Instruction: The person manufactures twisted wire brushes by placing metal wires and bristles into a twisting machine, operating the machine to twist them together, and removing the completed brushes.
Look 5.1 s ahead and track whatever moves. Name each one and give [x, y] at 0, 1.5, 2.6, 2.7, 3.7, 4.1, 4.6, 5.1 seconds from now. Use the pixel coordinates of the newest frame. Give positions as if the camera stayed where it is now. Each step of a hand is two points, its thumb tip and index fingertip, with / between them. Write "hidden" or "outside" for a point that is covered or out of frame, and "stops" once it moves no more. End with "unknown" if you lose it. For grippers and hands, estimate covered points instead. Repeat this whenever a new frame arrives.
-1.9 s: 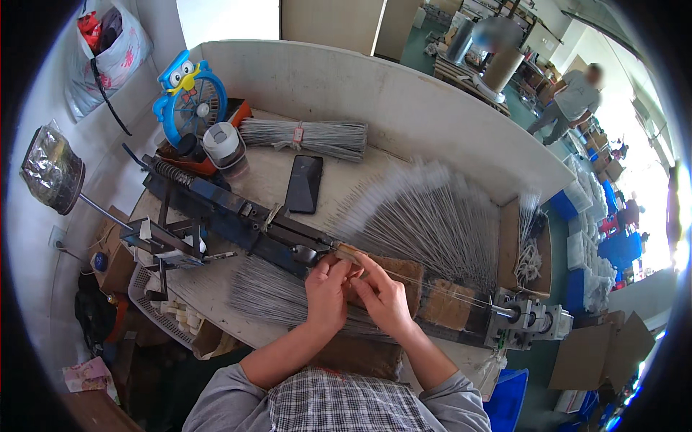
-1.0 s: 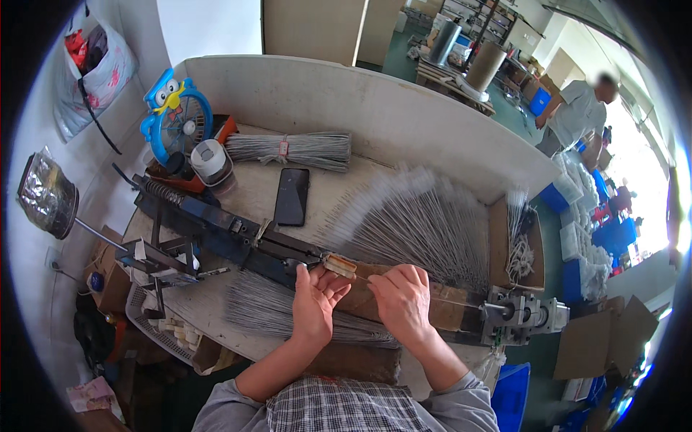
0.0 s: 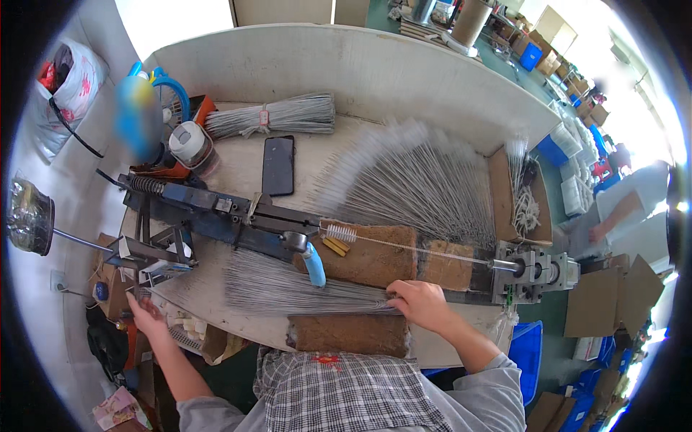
small yellow-brown bristle holder: [335, 245] [335, 245] [335, 245] [335, 245] [335, 245] [334, 246] [334, 246] [349, 259]
wire brush stem: [405, 246] [405, 246] [458, 198] [460, 200] hidden hidden hidden hidden
wire brush stem: hidden [377, 285] [415, 261] [413, 264] [414, 248] [400, 246] [410, 249] [410, 249]
black bristle dispenser crank: [136, 294] [158, 309] stops
left hand: [132, 291]/[144, 296] [351, 275]/[365, 277] [328, 291]/[332, 283] [323, 292]/[326, 284] [295, 271]/[300, 268] [322, 259]/[307, 270] [329, 258]/[323, 255] [222, 257]/[229, 258]
right hand: [396, 300]/[395, 293] [417, 288]/[415, 282] [483, 240]/[482, 234] [480, 244]/[479, 237] [329, 236]/[329, 227] [325, 230]/[324, 225] [343, 267]/[338, 255] [349, 265]/[352, 255]

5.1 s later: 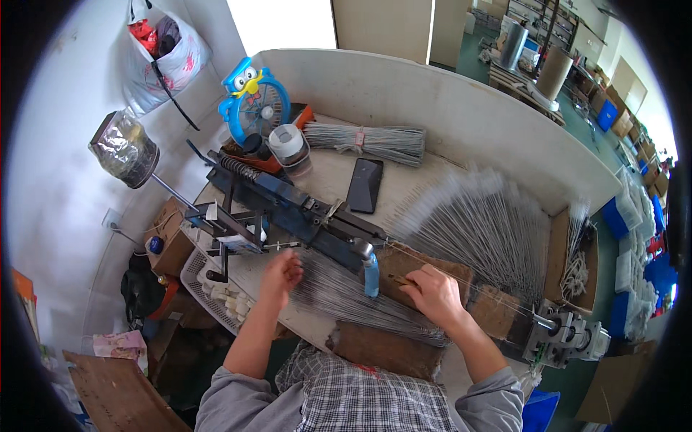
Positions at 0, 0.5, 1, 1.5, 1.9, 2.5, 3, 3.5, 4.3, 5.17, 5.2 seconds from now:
small yellow-brown bristle holder: [407, 283] [414, 289] [448, 273] [460, 280] [451, 273] [405, 255] stops
tuft of white bristles: hidden [276, 247] [428, 265] [433, 268] [398, 249] stops
left hand: [292, 251]/[297, 254] [284, 253]/[287, 254] [422, 272]/[427, 273] [429, 275]/[434, 273] [398, 258]/[403, 259] [391, 254]/[401, 264] [388, 252]/[397, 252] [399, 258]/[402, 254] [395, 257]/[403, 254] [371, 247]/[401, 246] [371, 247]/[400, 247]
right hand: [406, 288]/[411, 279] [421, 294]/[425, 283] [456, 279]/[458, 268] [470, 287]/[472, 276] [461, 277]/[461, 269] [413, 256]/[414, 250] [408, 262]/[414, 244] [418, 268]/[418, 256] [407, 276]/[410, 253] [405, 290]/[404, 271] [414, 286]/[414, 268]

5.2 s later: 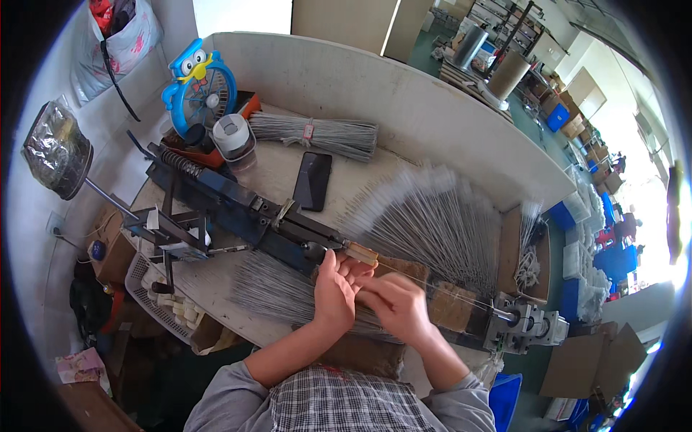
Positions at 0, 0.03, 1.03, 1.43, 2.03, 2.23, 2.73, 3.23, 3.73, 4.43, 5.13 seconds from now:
small yellow-brown bristle holder: [361, 255] [360, 255] [349, 263] stops
blue-handled clamp lever: [333, 290] [333, 290] [333, 290] [333, 290] [333, 290] [333, 290] [305, 263] [288, 270] [288, 270] [273, 249] [330, 275]
wire brush stem: [423, 283] [423, 283] [423, 283] [423, 283] [423, 283] [423, 283] [423, 283] [432, 278] [464, 254] hidden hidden
wire brush stem: hidden hidden hidden hidden hidden hidden hidden [411, 320] [428, 303] [420, 279] [421, 279]
tuft of white bristles: [361, 254] [360, 253] [377, 260] [377, 260] [377, 260] [377, 260] [377, 260] hidden hidden hidden hidden
left hand: [326, 249]/[356, 247] [326, 249]/[356, 248] [148, 263]/[134, 251] [148, 248]/[127, 246] [160, 275]/[169, 289] [214, 283]/[221, 284] [309, 243]/[335, 268] [398, 260]/[398, 257] [398, 316]/[413, 311] [277, 250]/[294, 265] [349, 278]/[346, 275]
right hand: [366, 294]/[364, 275] [374, 289]/[374, 271] [419, 326]/[418, 321] [427, 321]/[429, 312] [419, 333]/[419, 328] [429, 330]/[428, 325] [429, 327]/[427, 322] [457, 321]/[456, 314] [483, 306]/[483, 301] [348, 256]/[351, 251] [468, 388]/[461, 363]

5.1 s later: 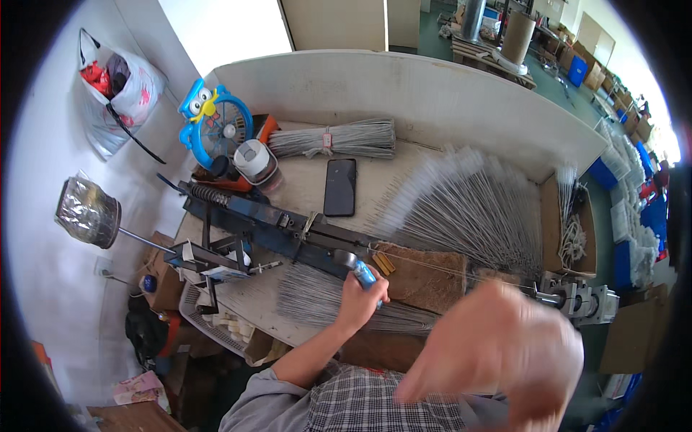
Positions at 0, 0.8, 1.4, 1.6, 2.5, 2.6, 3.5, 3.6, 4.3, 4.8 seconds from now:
small yellow-brown bristle holder: [383, 262] [383, 262] [383, 262] [383, 262] [424, 255] [428, 262] [390, 250] stops
tuft of white bristles: hidden hidden hidden hidden [400, 269] [405, 259] [381, 251] [383, 252] stops
left hand: [385, 278]/[382, 276] [276, 291]/[277, 290] [259, 286]/[266, 283] [258, 278]/[265, 276] [392, 277]/[399, 280] [401, 267]/[409, 269] [383, 259]/[388, 264] [382, 260]/[388, 266] [378, 262]/[386, 260] [386, 261]/[389, 253]
right hand: [443, 405]/[422, 381] [178, 419]/[164, 383] [351, 334]/[334, 316] [389, 294]/[392, 287] [438, 262]/[438, 251] [440, 268]/[440, 258] [398, 254]/[400, 246] [400, 255]/[401, 247] [393, 266]/[393, 246] [412, 270]/[407, 257]

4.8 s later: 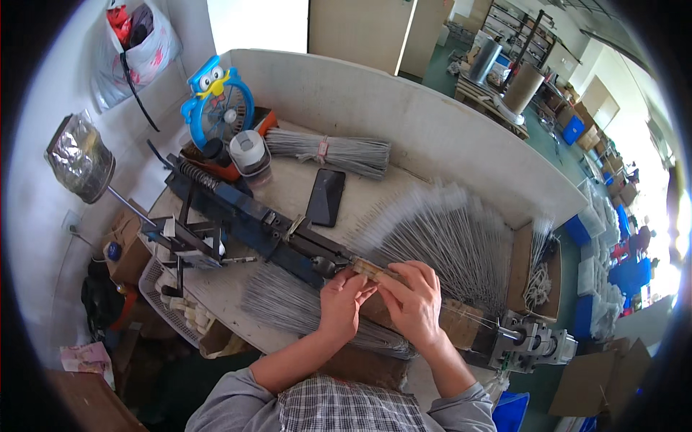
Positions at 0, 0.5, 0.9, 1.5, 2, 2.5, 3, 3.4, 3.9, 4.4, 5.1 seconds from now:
small yellow-brown bristle holder: [368, 269] [367, 272] [366, 268] [366, 268] [366, 268] [367, 272] [364, 271] [360, 272] [360, 282] stops
blue-handled clamp lever: [332, 292] [332, 292] [332, 292] [332, 292] [332, 292] [332, 292] [332, 292] [332, 292] [332, 292] [332, 292] [357, 296]
tuft of white bristles: [363, 269] [363, 272] [363, 268] [365, 268] [363, 268] [365, 272] [363, 269] [379, 273] stops
left hand: [361, 277]/[365, 269] [356, 277]/[366, 272] [361, 277]/[366, 267] [348, 276]/[360, 275] [359, 275]/[365, 268] [343, 272]/[362, 274] [327, 268]/[357, 268] [322, 266]/[356, 267] [223, 276]/[230, 275] [171, 276]/[181, 279] [354, 285]/[363, 297]
right hand: [385, 289]/[384, 276] [370, 306]/[370, 282] [367, 300]/[377, 269] [362, 301]/[362, 278] [367, 297]/[374, 271] [363, 300]/[361, 279] [396, 296]/[398, 283] [404, 305]/[408, 296] [392, 347]/[394, 339] [414, 347]/[416, 343] [463, 320]/[463, 316]

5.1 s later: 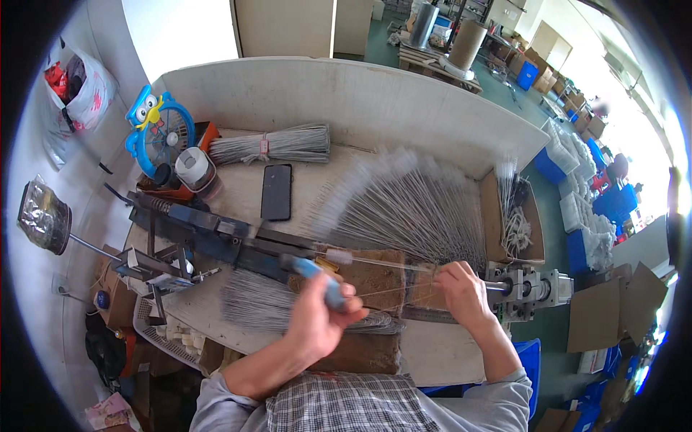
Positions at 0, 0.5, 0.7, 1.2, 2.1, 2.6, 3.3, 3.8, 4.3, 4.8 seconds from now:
small yellow-brown bristle holder: [327, 265] [327, 265] [327, 265] [327, 265] [327, 265] [323, 263] [330, 289] [374, 262] [356, 255] [325, 254]
blue-handled clamp lever: [321, 281] [284, 274] [284, 274] [284, 274] [305, 281] [296, 275] [298, 283] [298, 283] hidden hidden
wire brush stem: [405, 267] [397, 228] hidden hidden hidden hidden hidden hidden hidden hidden
wire brush stem: [384, 291] [388, 282] [388, 283] [376, 278] [391, 268] stops
tuft of white bristles: hidden hidden hidden hidden hidden hidden [209, 277] [349, 261] [317, 250] [320, 252]
left hand: [316, 271]/[329, 281] [358, 312]/[373, 317] [403, 274]/[420, 276] [417, 271]/[408, 290] [320, 282]/[301, 291] [312, 288]/[302, 282] [207, 279]/[213, 281] [345, 270]/[350, 269] [319, 258]/[324, 259] [317, 257]/[331, 265]
right hand: [442, 283]/[442, 279] [456, 257]/[457, 254] [476, 267]/[475, 264] [458, 288]/[457, 280] [319, 254]/[320, 246] [326, 269]/[330, 258] [343, 290]/[341, 281] [384, 266]/[385, 253] [367, 260]/[369, 251] [339, 253]/[340, 246]

